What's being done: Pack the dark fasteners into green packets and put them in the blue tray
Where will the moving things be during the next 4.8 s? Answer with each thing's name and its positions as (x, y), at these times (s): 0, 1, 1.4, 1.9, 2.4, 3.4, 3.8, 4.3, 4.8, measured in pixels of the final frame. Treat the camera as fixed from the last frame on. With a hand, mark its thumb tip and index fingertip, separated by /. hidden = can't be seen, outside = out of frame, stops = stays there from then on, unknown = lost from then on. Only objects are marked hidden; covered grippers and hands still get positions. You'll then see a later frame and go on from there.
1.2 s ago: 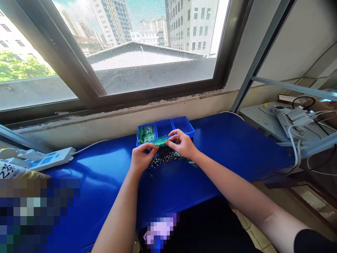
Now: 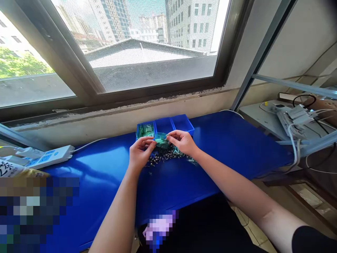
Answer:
green plastic packet: (162, 141) (163, 143) (146, 129) (149, 129) (151, 131) (147, 131) stops
green plastic packet: hidden hidden (178, 150) (178, 150) (178, 150) (179, 139) (170, 143) (162, 146) (163, 144)
left hand: (157, 143)/(153, 138) (159, 144)/(154, 134) (142, 127)/(139, 125) (144, 123)/(145, 124) (148, 127)/(149, 129) (150, 135)/(152, 134) (163, 145)/(164, 142) (157, 143)/(157, 144) (158, 143)/(159, 144)
right hand: (167, 139)/(167, 138) (166, 139)/(166, 138) (170, 132)/(167, 130) (168, 137)/(166, 135) (170, 135)/(168, 134) (177, 139)/(181, 137) (165, 143)/(166, 142) (165, 144)/(165, 143) (167, 141)/(166, 142)

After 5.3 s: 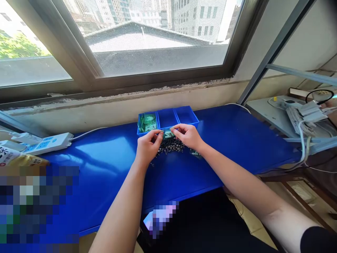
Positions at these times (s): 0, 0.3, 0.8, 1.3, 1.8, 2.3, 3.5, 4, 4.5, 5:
left hand: (163, 135)/(163, 133) (161, 134)/(161, 132) (158, 133)/(161, 130) (162, 135)/(161, 135) (162, 135)/(159, 126) (160, 135)/(161, 132) stops

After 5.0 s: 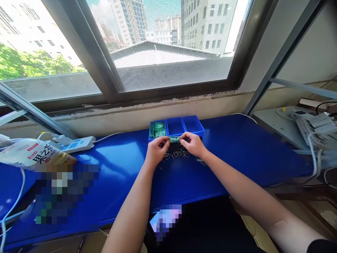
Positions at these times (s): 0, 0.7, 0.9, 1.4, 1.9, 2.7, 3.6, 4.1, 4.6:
left hand: (170, 141)/(170, 140) (170, 141)/(170, 140) (168, 141)/(170, 139) (170, 141)/(167, 133) (170, 141)/(169, 141) (169, 141)/(167, 141) (170, 141)/(164, 146) (170, 140)/(168, 137) (166, 140)/(169, 139)

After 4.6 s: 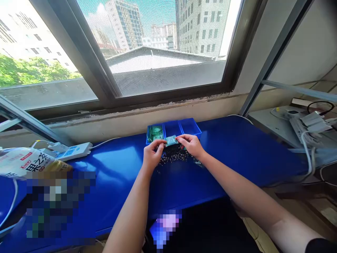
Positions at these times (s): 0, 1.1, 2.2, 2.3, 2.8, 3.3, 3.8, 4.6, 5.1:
green plastic packet: (171, 141) (171, 141) (167, 142) (167, 141) (157, 133) stops
green plastic packet: hidden hidden (188, 147) (188, 147) (188, 147) (188, 147) (188, 147) (183, 138) (172, 142)
right hand: (177, 139)/(175, 140) (176, 141)/(176, 140) (185, 133)/(182, 132) (183, 135)/(180, 135) (187, 132)/(184, 132) (185, 140)/(182, 141) (188, 153)/(186, 146) (186, 135)/(186, 136) (177, 139)/(178, 140)

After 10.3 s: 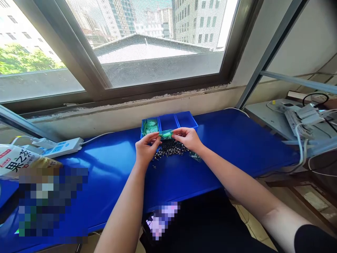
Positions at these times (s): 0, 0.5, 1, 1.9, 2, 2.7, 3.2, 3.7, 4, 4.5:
green plastic packet: (166, 135) (165, 137) (166, 134) (167, 136) (167, 135) (170, 140) (167, 140) (167, 144) stops
left hand: (162, 139)/(159, 133) (160, 138)/(159, 135) (157, 139)/(160, 137) (161, 139)/(161, 137) (161, 139)/(161, 136) (162, 140)/(161, 136) (161, 138)/(162, 138) (164, 139)/(164, 141) stops
right hand: (171, 137)/(171, 133) (171, 138)/(171, 136) (174, 133)/(171, 133) (173, 136)/(172, 135) (173, 135)/(172, 134) (173, 136)/(174, 130) (170, 139)/(170, 132) (170, 138)/(169, 138) (168, 144)/(170, 141) (170, 149)/(166, 140)

